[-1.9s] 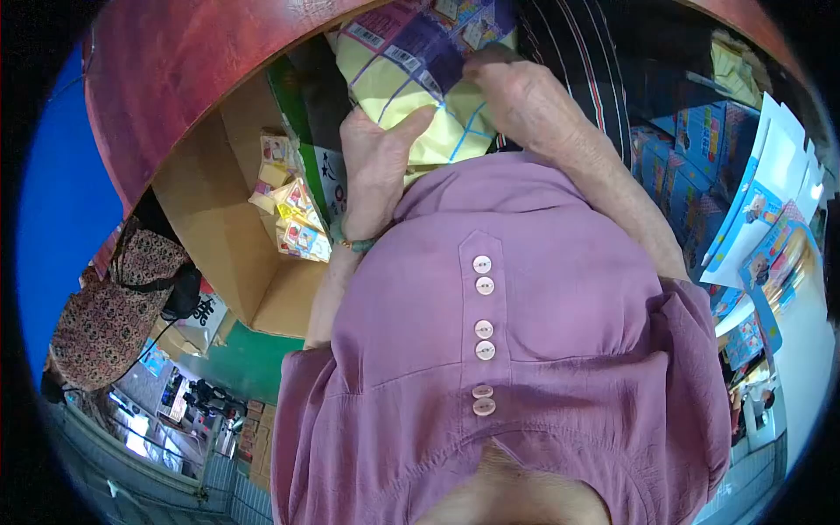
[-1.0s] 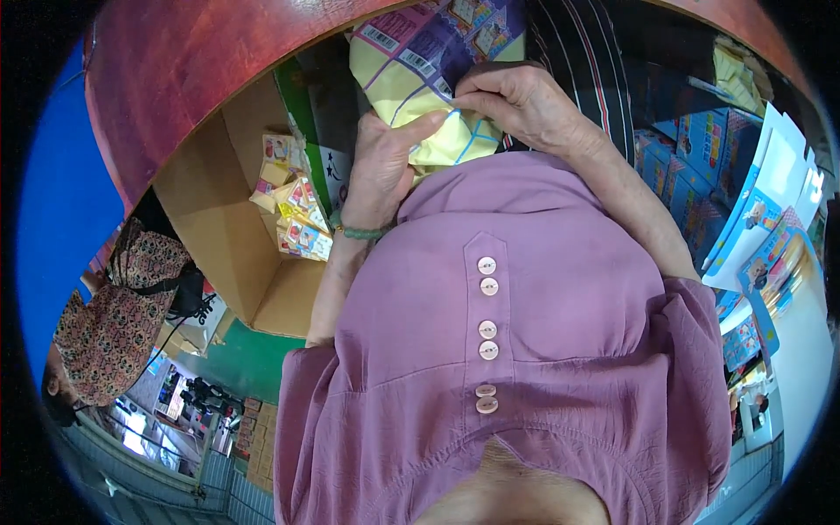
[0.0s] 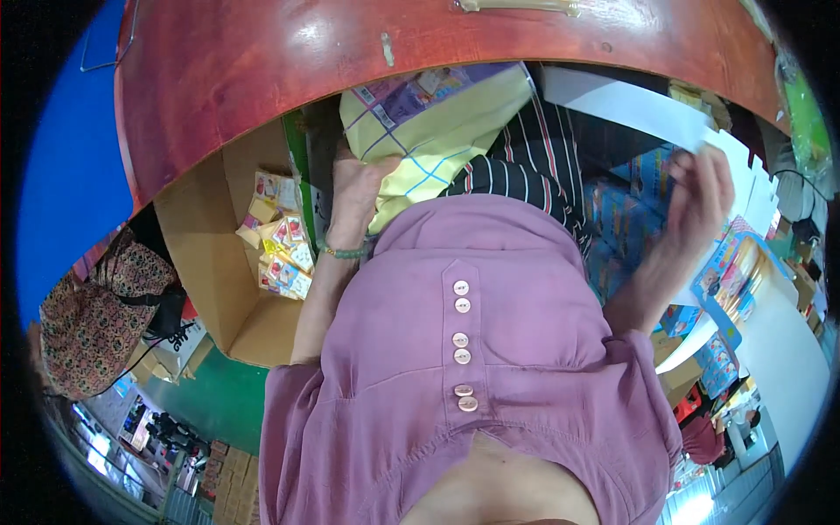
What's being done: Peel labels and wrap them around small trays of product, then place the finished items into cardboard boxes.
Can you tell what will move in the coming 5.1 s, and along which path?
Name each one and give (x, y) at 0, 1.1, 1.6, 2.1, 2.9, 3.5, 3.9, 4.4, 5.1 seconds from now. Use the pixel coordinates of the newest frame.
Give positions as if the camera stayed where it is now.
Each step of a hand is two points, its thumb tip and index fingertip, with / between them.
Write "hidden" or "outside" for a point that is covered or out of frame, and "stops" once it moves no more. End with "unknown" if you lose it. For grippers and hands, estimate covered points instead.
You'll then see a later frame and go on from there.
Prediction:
yellow label backing sheet: (427, 136) (415, 127) (405, 137) stops
purple label strip: (626, 106) (602, 147) (407, 185) (414, 165) outside outside outside outside outside
left hand: (399, 159)/(395, 142) (379, 153)/(353, 135) (420, 201)/(426, 210) (285, 206)/(311, 198) outside outside outside outside outside
right hand: (704, 158)/(697, 141) (666, 185)/(658, 191) (436, 254)/(436, 252) (535, 164)/(561, 68) outside outside outside outside outside

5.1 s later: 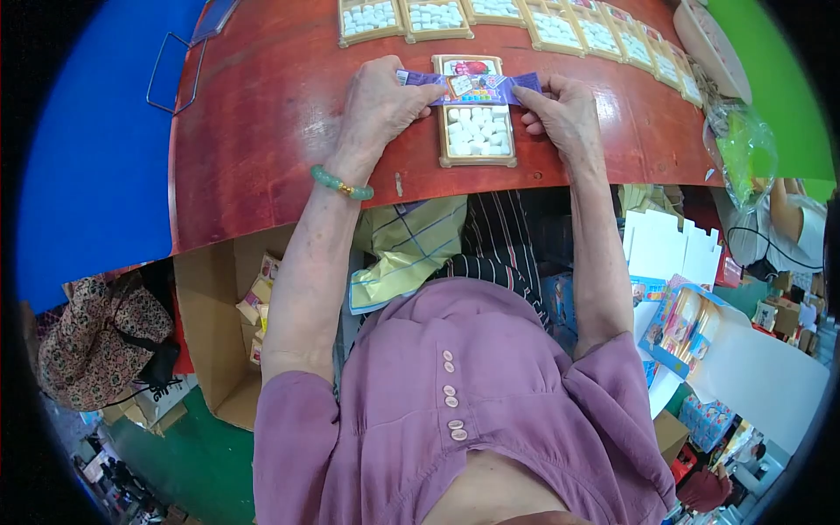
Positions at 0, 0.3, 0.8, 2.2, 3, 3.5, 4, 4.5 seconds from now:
purple label strip: (470, 89) (471, 89) (469, 90) (475, 100) (480, 110) stops
small tray of white candies: (474, 112) (474, 112) (474, 112) (474, 122) (475, 134) stops
left hand: (441, 89)/(412, 92) (442, 89)/(415, 91) (439, 97)/(413, 94) (450, 98)/(411, 101) (453, 119)/(415, 106) (457, 114)/(416, 108) (454, 124)/(422, 110) (454, 122)/(423, 108)
right hand: (519, 88)/(520, 93) (522, 86)/(522, 90) (517, 90)/(519, 93) (515, 97)/(526, 101) (514, 108)/(550, 92) (501, 129)/(546, 91) (507, 135)/(543, 94) (506, 137)/(517, 122)

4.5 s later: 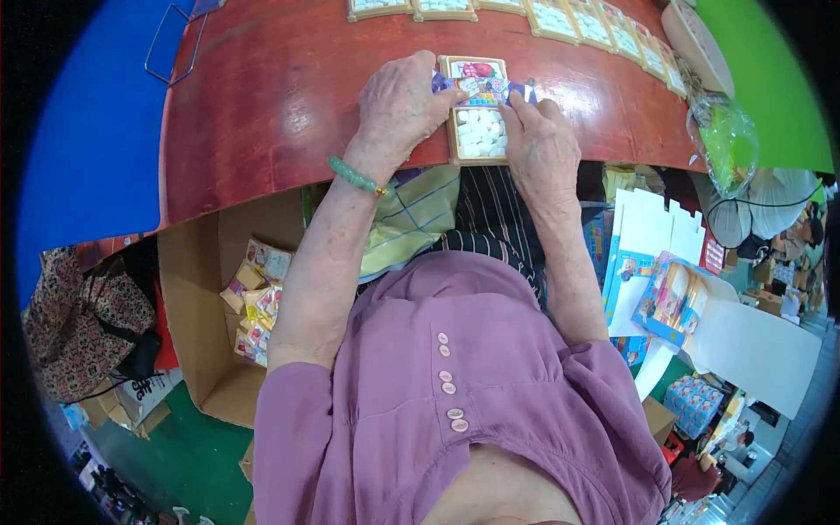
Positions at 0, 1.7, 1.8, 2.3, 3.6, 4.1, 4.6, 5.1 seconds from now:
purple label strip: (480, 92) (413, 205) (415, 208) (437, 227) (449, 273) (459, 305) (461, 258) (441, 236)
small tray of white candies: (478, 112) (416, 211) (416, 214) (439, 231) (432, 260) (460, 265) (461, 241) (440, 223)
left hand: (456, 98)/(425, 84) (400, 223)/(362, 242) (402, 225)/(364, 243) (415, 244)/(388, 243) (429, 263)/(416, 235) (453, 269)/(438, 239) (458, 232)/(446, 208) (412, 252)/(410, 210)
right hand: (506, 113)/(515, 100) (444, 200)/(436, 185) (446, 200)/(436, 188) (460, 219)/(440, 199) (453, 273)/(440, 235) (468, 270)/(468, 239) (480, 248)/(470, 199) (459, 236)/(470, 202)

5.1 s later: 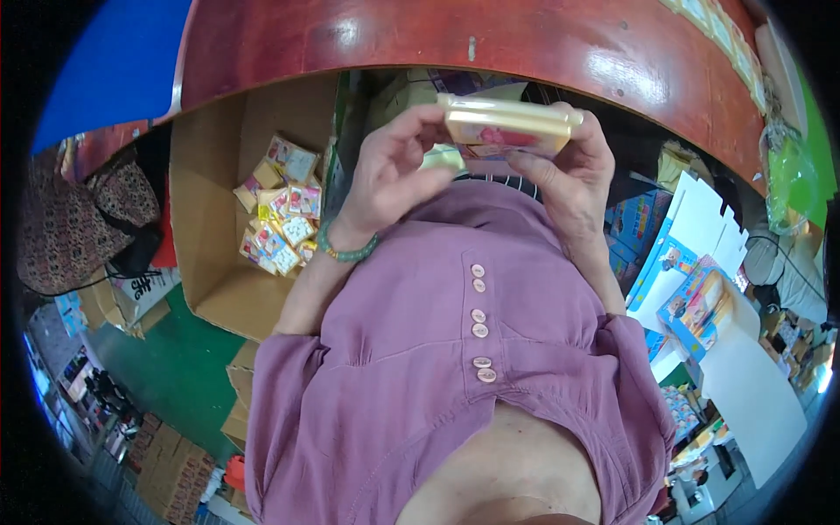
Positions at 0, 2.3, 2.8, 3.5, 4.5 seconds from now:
yellow label backing sheet: (440, 94) (440, 94) (445, 123) (442, 135) (435, 143)
small tray of white candies: (505, 131) (260, 184) stops
left hand: (456, 162)/(465, 113) (384, 166)/(373, 144) (419, 86)/(398, 66) (439, 87)/(428, 63) (426, 132)/(424, 107)

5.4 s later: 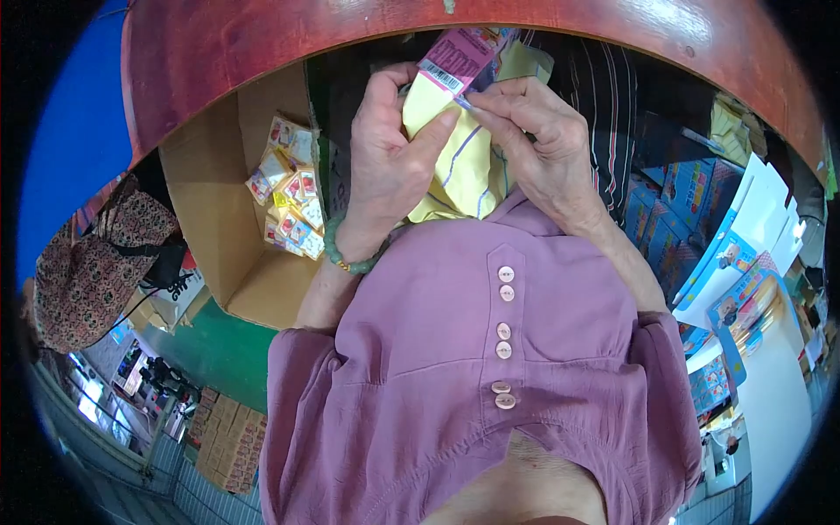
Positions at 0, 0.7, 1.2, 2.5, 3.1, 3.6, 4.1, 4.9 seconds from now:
yellow label backing sheet: (459, 131) (471, 130) (466, 132) (476, 129) (481, 104) (475, 90) (463, 89) (461, 82)
purple label strip: (486, 74) (492, 65) (490, 68) (526, 65) (721, 142) (778, 185) (759, 138) (799, 168)
left hand: (454, 110)/(432, 79) (460, 104)/(439, 76) (459, 99)/(442, 71) (474, 104)/(462, 77) (441, 81)/(436, 41) (495, 78)/(508, 27) (429, 49)/(438, 42) (403, 50)/(372, 35)
right hand: (485, 118)/(475, 98) (496, 114)/(486, 95) (498, 100)/(492, 94) (514, 89)/(512, 82) (773, 204)/(773, 182) (810, 274)/(816, 255) unknown

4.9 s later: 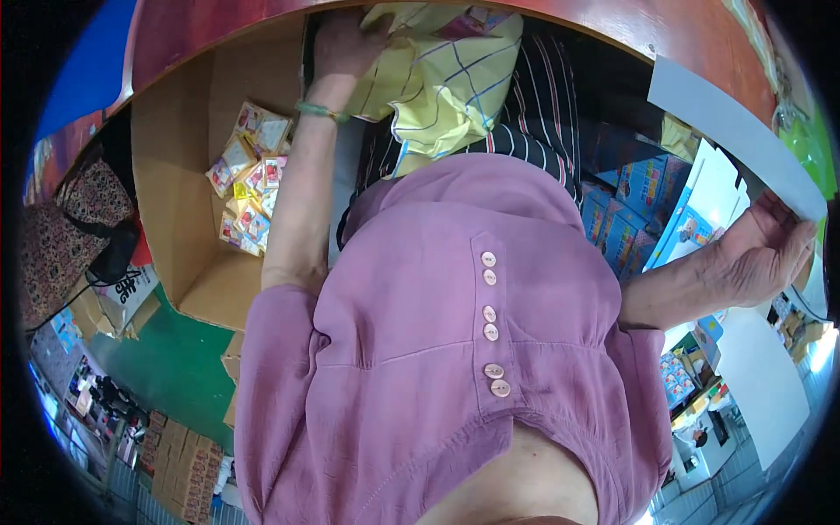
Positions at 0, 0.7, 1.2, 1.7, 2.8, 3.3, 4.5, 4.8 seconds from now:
yellow label backing sheet: (436, 81) (421, 70) (421, 84) stops
purple label strip: (745, 131) (753, 104) outside (316, 12) outside hidden outside outside
left hand: (390, 43)/(363, 27) (466, 165)/(466, 137) (479, 222)/(489, 151) (231, 81)/(264, 64) unknown

